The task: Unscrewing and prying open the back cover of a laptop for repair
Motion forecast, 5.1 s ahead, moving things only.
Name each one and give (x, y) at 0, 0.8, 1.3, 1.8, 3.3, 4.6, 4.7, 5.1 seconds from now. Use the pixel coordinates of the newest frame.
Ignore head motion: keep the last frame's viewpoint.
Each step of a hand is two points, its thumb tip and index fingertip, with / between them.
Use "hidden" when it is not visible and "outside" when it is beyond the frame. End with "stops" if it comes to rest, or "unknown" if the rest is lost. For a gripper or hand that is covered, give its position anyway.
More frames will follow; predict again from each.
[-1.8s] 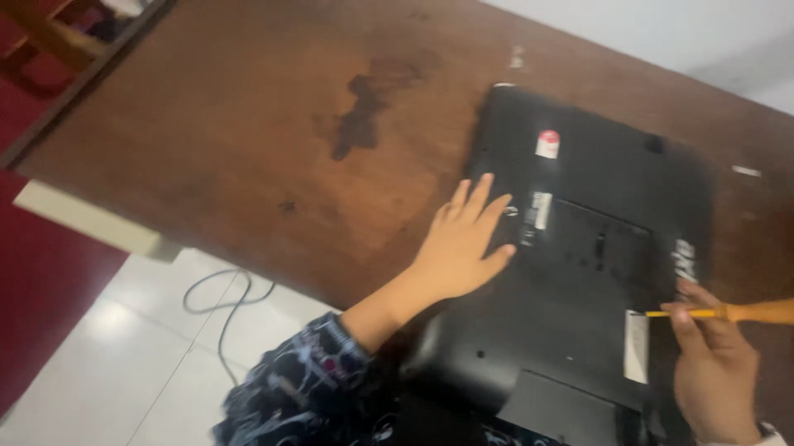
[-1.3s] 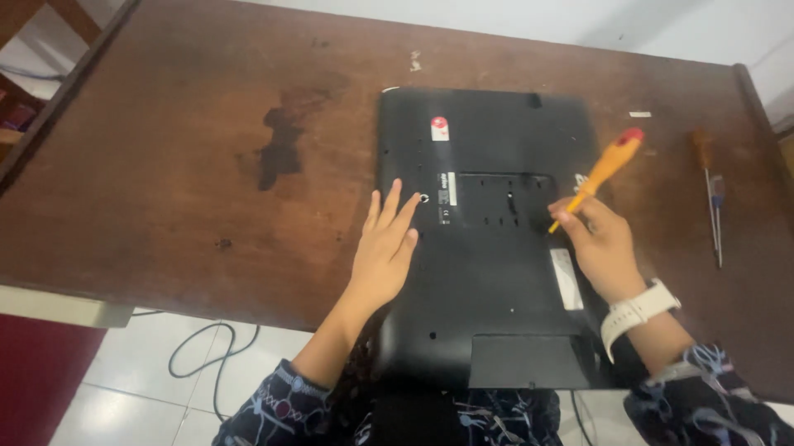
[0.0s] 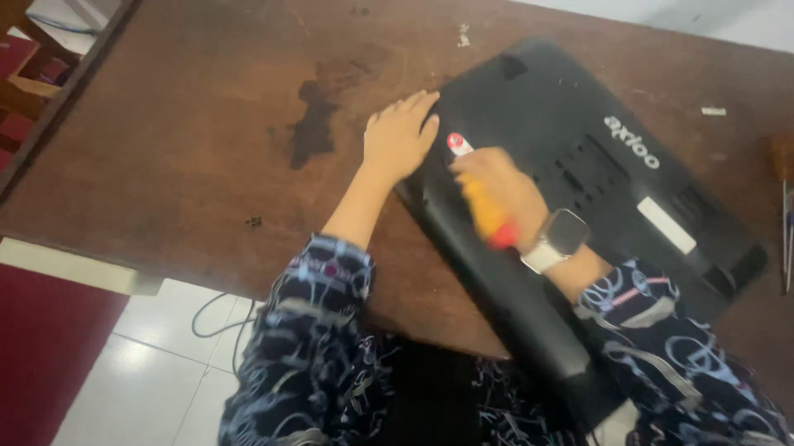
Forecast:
black Axioo computer: (571, 223) (543, 220) stops
yellow screwdriver with red cap: (481, 202) (406, 292) (411, 285) (393, 230) (423, 215) (428, 226) (424, 231) (423, 234)
left hand: (437, 120)/(437, 96) (397, 198)/(401, 167) (420, 301)/(425, 262) (396, 232)/(398, 209) (424, 220)/(429, 179) (413, 229)/(426, 194) (422, 234)/(428, 204) (433, 243)/(424, 206)
right hand: (451, 196)/(447, 177) (411, 258)/(403, 244) (414, 244)/(416, 239) (408, 249)/(414, 242) (421, 242)/(438, 241) (425, 236)/(430, 238) (420, 241)/(418, 238) (423, 249)/(419, 251)

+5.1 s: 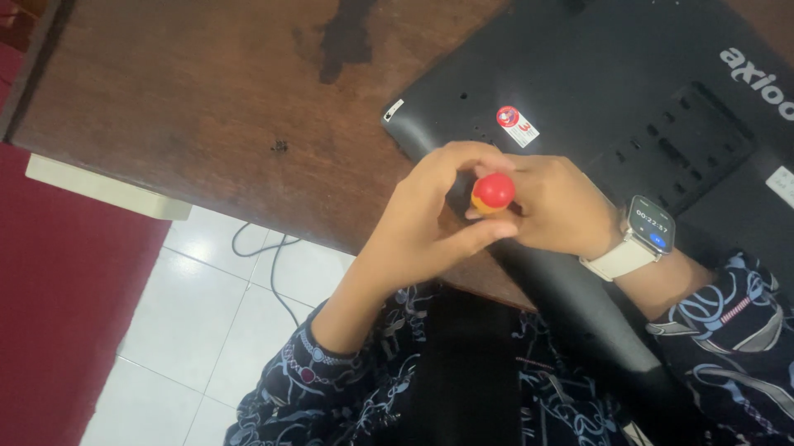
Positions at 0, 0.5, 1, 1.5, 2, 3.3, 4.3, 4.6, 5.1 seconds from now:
yellow screwdriver with red cap: (489, 199) (478, 177) (500, 178) (495, 178) (491, 181) (506, 179) (479, 173) (544, 101) (549, 96)
left hand: (510, 223)/(502, 169) (503, 199)/(486, 174) (488, 193)/(498, 187) (502, 200)/(503, 148) (512, 211)/(493, 145) (498, 197)/(501, 172) (526, 198)/(503, 146) (474, 170)/(467, 125) (489, 212)/(480, 185)
right hand: (482, 213)/(477, 214) (475, 207)/(483, 195) (494, 192)/(497, 197) (488, 193)/(472, 185) (480, 202)/(477, 200) (493, 200)/(483, 197) (467, 197)/(498, 198) (487, 163)/(509, 174) (498, 156)/(501, 163)

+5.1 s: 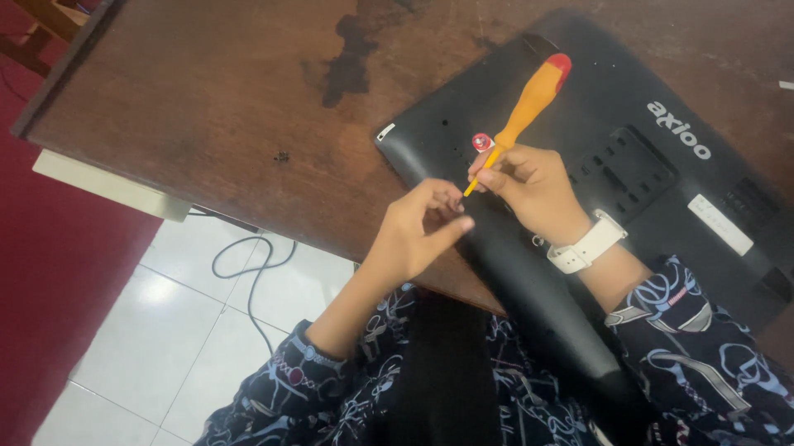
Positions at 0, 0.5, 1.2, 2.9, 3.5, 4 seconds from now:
black Axioo computer: (598, 207) (598, 207) (598, 207) (614, 238) (562, 242) (565, 256)
yellow screwdriver with red cap: (516, 126) (526, 131) (518, 148) hidden outside outside
left hand: (467, 222)/(459, 199) (280, 165)/(261, 165) (271, 167)/(274, 170) (500, 147)/(500, 115) (472, 160)/(456, 142) (425, 237)/(422, 181)
right hand: (475, 173)/(477, 180) (491, 173)/(485, 170) (489, 186)/(484, 187) (779, 316)/(779, 319) outside (696, 384)/(714, 344)

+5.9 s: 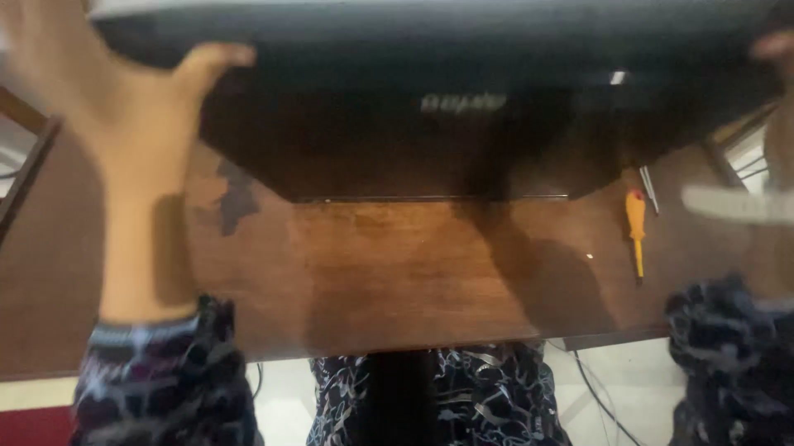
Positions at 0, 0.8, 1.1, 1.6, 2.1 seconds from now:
black Axioo computer: (434, 93) (446, 152) (428, 206) (407, 203) (445, 192)
left hand: (245, 36)/outside (265, 109)/(265, 155) (286, 167)/(288, 192) (275, 231)/(283, 236) (461, 354)/(470, 351)
right hand: (761, 130)/(776, 131) (615, 93)/(611, 136) (551, 151)/(569, 168) (477, 93)/(483, 82) (375, 238)/(354, 222)

